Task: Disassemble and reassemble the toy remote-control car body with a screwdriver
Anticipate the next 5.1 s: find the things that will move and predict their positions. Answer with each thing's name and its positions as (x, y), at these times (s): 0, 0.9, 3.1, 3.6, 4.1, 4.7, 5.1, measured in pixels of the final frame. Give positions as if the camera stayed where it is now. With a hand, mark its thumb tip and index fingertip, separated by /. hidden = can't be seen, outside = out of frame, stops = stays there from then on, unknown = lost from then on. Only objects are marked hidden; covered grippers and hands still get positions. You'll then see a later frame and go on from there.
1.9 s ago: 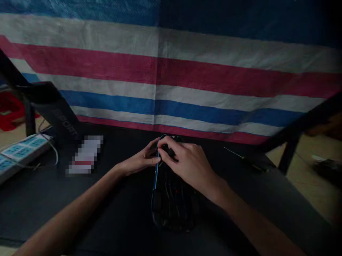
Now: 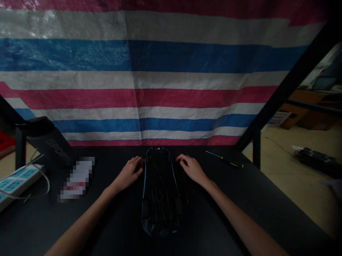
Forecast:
black-handled screwdriver: (184, 183) (184, 183) (184, 183) (184, 183) (184, 183) (184, 180) (186, 158)

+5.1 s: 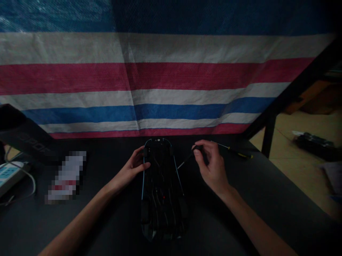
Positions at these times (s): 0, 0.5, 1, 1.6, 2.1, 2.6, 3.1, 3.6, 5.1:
black-handled screwdriver: (192, 154) (191, 162) (186, 159) (179, 156) (182, 159) (182, 160) (183, 158) (186, 163) (187, 159)
right hand: (194, 153)/(194, 146) (192, 161)/(192, 155) (184, 157)/(180, 155) (175, 158)/(172, 158) (177, 161)/(173, 158) (176, 161)/(172, 162) (178, 158)/(173, 158) (180, 164)/(176, 162) (182, 162)/(179, 162)

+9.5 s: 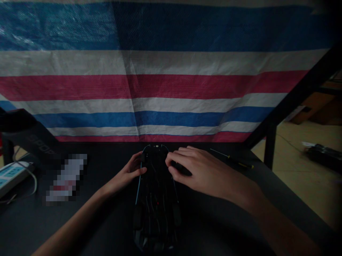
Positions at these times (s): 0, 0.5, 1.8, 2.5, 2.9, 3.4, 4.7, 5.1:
left hand: (146, 168)/(146, 153) (145, 167)/(145, 152) (145, 167)/(146, 153) (145, 168)/(146, 153) (146, 168)/(146, 153) (145, 168)/(146, 153) (175, 190)/(176, 179) (176, 191)/(176, 181)

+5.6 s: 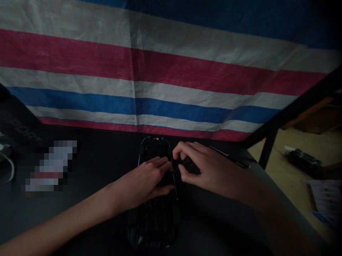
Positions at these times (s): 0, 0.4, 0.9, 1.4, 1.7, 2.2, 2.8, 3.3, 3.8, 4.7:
black-handled screwdriver: (185, 165) (187, 169) (186, 163) (183, 161) (184, 164) (183, 160) (183, 164) (184, 162) (182, 159) (191, 170)
left hand: (175, 189)/(176, 177) (176, 189)/(178, 176) (176, 189)/(174, 180) (175, 189)/(174, 178) (175, 189)/(174, 179) (175, 189)/(174, 178) (176, 188)/(176, 178) (176, 188)/(175, 180) (176, 187)/(175, 178) (172, 180)/(174, 177)
right hand: (181, 168)/(176, 164) (188, 175)/(180, 171) (182, 166)/(175, 161) (178, 163)/(174, 161) (180, 167)/(174, 163) (177, 162)/(175, 161) (180, 169)/(173, 166) (182, 167)/(175, 164) (176, 162)/(170, 160) (193, 162)/(187, 162)

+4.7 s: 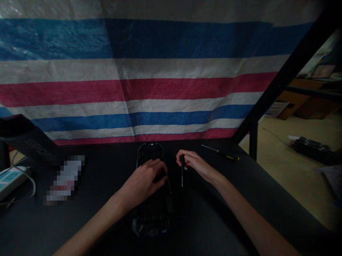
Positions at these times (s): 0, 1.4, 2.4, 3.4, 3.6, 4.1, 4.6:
black-handled screwdriver: (182, 168) (178, 179) (178, 176) (179, 173) (180, 172) (182, 169) (184, 168)
left hand: (166, 178)/(167, 176) (165, 174)/(164, 174) (164, 170)/(164, 172) unknown
right hand: (183, 161)/(178, 161) (178, 170)/(170, 171) (178, 167)/(170, 168) (180, 165)/(172, 165) (181, 164)/(174, 164) (183, 162)/(175, 162) (185, 161)/(176, 160)

